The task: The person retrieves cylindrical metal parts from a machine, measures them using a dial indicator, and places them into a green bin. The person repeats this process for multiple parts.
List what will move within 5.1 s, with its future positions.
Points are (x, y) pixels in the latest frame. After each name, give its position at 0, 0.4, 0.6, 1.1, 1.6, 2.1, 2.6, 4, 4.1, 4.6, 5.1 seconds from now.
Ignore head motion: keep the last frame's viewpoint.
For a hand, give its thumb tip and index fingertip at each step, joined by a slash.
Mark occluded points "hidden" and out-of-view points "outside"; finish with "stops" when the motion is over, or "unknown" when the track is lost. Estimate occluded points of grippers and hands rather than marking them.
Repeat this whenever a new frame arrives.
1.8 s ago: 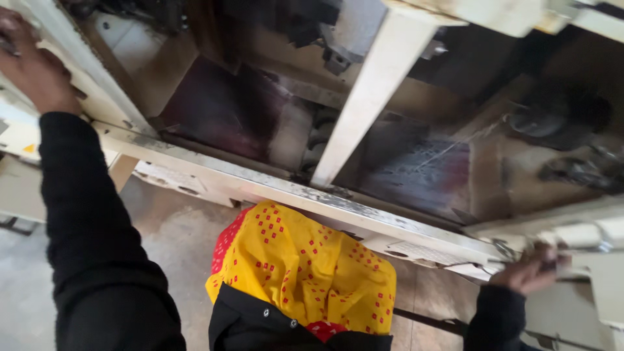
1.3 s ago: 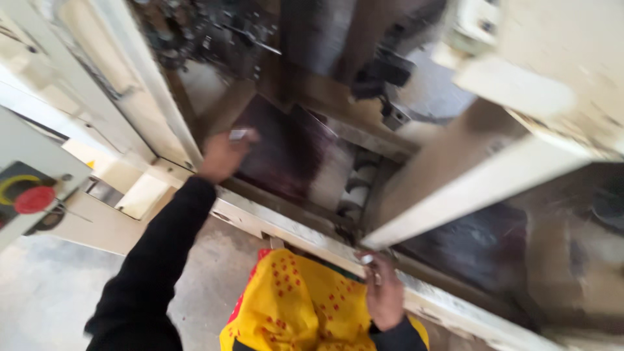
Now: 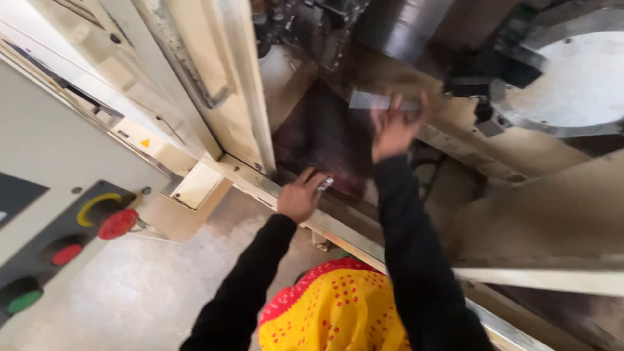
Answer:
steel rod: (380, 101) (376, 43) (367, 38) (366, 34) (365, 31) (363, 28) (363, 28) hidden hidden hidden hidden
steel rod: (321, 188) (325, 195) (326, 197) (327, 197) (326, 194) (324, 190) (311, 182) (546, 321) (545, 321) (587, 321) hidden
steel rod: (328, 182) (329, 186) (328, 187) (330, 185) (328, 182) (326, 177) (312, 176) outside (622, 238) (497, 311) (508, 318)
steel rod: hidden hidden hidden hidden hidden hidden hidden outside (620, 227) (486, 301) (497, 312)
left hand: (320, 192)/(328, 174) (324, 198)/(330, 177) (326, 199)/(330, 179) (326, 198)/(330, 176) (324, 196)/(328, 174) (323, 192)/(327, 170) (324, 173)/(324, 170) outside outside (478, 304)/(481, 294) (489, 316)/(490, 307)
right hand: (408, 102)/(413, 90) (410, 38)/(394, 27) (383, 17)/(394, 18) (374, 25)/(371, 34) (347, 42)/(395, 19) (372, 23)/(374, 18) (343, 189)/(342, 169) (549, 342)/(558, 339) (548, 341)/(556, 337) (604, 334)/(600, 325) outside

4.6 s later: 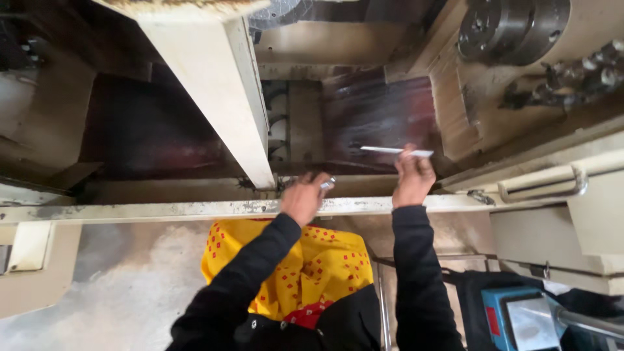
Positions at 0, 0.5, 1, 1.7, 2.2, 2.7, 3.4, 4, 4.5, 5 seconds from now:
cream sliding machine door with curved chrome handle: (541, 171) (541, 171) (541, 171) (541, 171) (541, 171) (541, 171) (541, 171) (541, 171) (541, 171) (421, 162)
steel rod: (326, 185) (333, 190) (332, 190) (330, 189) (327, 189) (331, 191) (329, 192) (330, 188) (337, 178) (330, 184)
steel rod: (331, 181) (338, 185) (336, 185) (334, 184) (332, 185) (336, 186) (334, 187) (335, 183) (341, 172) (339, 177)
left hand: (325, 188)/(326, 179) (333, 192)/(333, 184) (331, 192)/(331, 182) (332, 190)/(329, 181) (330, 190)/(329, 182) (334, 191)/(331, 182) (332, 192)/(328, 186) (334, 187)/(330, 182) (339, 180)/(338, 169) (331, 184)/(336, 168)
right hand: (407, 153)/(406, 148) (458, 1)/outside (467, 18)/outside (468, 53)/(467, 20) unknown

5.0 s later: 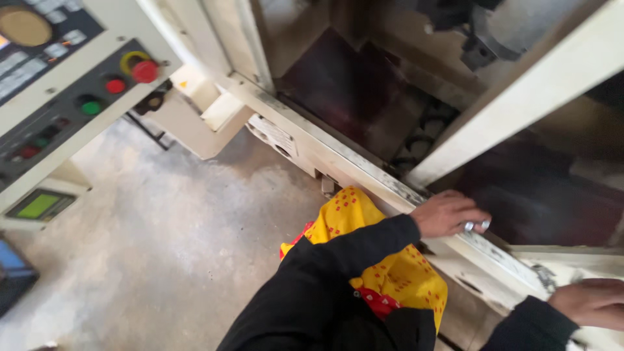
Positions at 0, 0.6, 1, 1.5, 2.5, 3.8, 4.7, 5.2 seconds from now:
cream sliding machine door with warning label: (234, 39) (234, 39) (234, 39) (284, 42) (388, 49) (419, 26) (414, 50) (390, 126)
cream sliding machine door with curved chrome handle: (585, 273) (520, 208) (527, 206) (536, 213) (550, 202) (569, 166) (584, 172) (534, 200)
steel rod: (468, 226) (174, 126) (173, 104) (260, 119) (452, 152) (466, 182) (471, 175) (370, 226)
steel rod: (483, 225) (177, 120) (176, 97) (265, 114) (468, 152) (485, 184) (486, 176) (374, 249)
left hand: (468, 226)/(487, 216) (182, 126)/(171, 120) (183, 95)/(168, 86) unknown
right hand: outside (519, 204)/(556, 200) (513, 201)/(550, 195) (506, 203)/(543, 197) (481, 191)/(520, 182) (470, 186)/(477, 164) (438, 175)/(464, 159) (382, 251)/(386, 238)

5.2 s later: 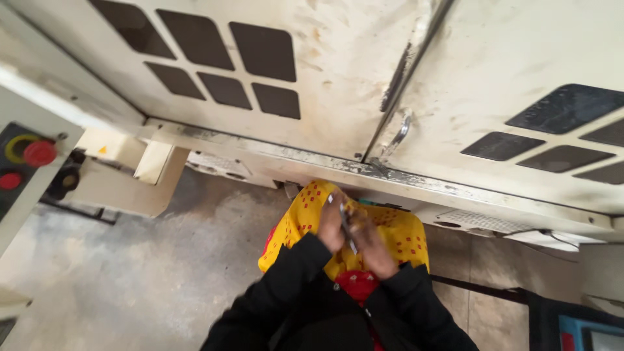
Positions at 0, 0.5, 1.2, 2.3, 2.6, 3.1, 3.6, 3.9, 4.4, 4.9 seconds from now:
steel rod: (336, 210) (331, 225) (310, 225) (330, 235) (336, 239) (344, 240) (332, 233) (335, 234) (351, 265) (346, 234)
steel rod: (348, 229) (340, 227) (342, 243) (369, 253) (368, 258) (357, 258) (326, 248) (330, 240) (364, 249) (374, 255)
left hand: (341, 190)/(344, 194) (334, 230)/(341, 230) (299, 220)/(323, 209) (321, 233)/(350, 218) (325, 236)/(357, 227) (331, 244)/(369, 236) (318, 229)/(342, 214) (330, 232)/(343, 217) (350, 250)/(361, 243) (340, 233)/(361, 222)
right hand: (355, 228)/(355, 214) (343, 243)/(342, 245) (355, 258)/(348, 242) (384, 265)/(371, 254) (384, 271)/(372, 261) (379, 274)/(379, 270) (342, 273)/(346, 255) (347, 266)/(355, 233) (365, 262)/(361, 242) (381, 272)/(378, 249)

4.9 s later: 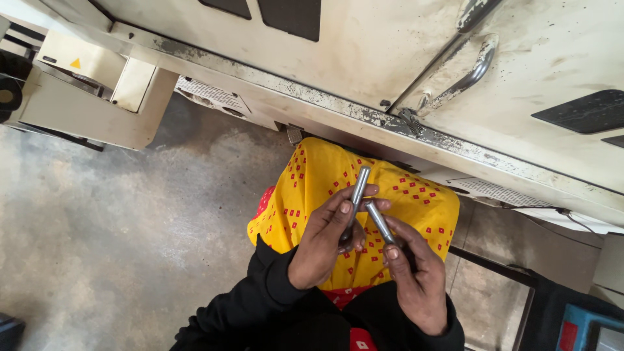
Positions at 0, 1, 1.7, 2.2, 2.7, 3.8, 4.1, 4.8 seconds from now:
steel rod: (355, 203) (352, 207) (358, 215) (346, 206) (351, 212) (356, 217) (336, 211) (367, 232)
steel rod: (383, 227) (382, 231) (381, 229) (388, 233) (376, 232) (381, 228) outside outside
left hand: (348, 202)/(374, 189) (342, 207)/(374, 195) (346, 215)/(385, 210) (343, 201)/(371, 197) (335, 200)/(378, 202) (338, 209)/(384, 207) (340, 206)/(362, 209) (365, 209)/(381, 222)
right hand: (389, 248)/(389, 220) (392, 253)/(391, 226) (391, 252)/(392, 233) (398, 254)/(397, 231) (388, 253)/(387, 234) (396, 249)/(387, 232) (428, 266)/(432, 245) outside

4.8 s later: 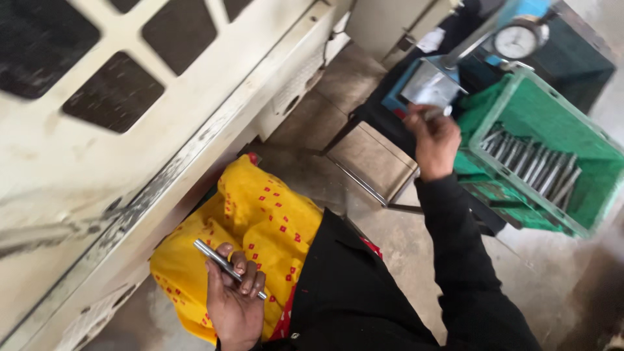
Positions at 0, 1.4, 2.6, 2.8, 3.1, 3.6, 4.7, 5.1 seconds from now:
steel rod: (230, 269) (217, 284) (211, 291) (211, 290) (213, 289) (221, 283) (242, 251) (262, 264)
steel rod: (434, 113) (447, 94) (459, 80) (460, 78) (461, 76) (461, 76) (268, 207) (264, 255)
left hand: (206, 264)/(228, 251) (200, 278)/(211, 266) (196, 284)/(205, 273) (196, 282)/(205, 272) (199, 280)/(207, 270) (210, 275)/(217, 265) (234, 249)/(238, 233) (252, 252)/(265, 232)
right hand: (411, 119)/(410, 112) (426, 103)/(435, 101) (435, 92)/(442, 91) (436, 91)/(444, 90) (437, 90)/(445, 89) (437, 87)/(446, 87) (291, 225)/(288, 219) (277, 266)/(273, 255)

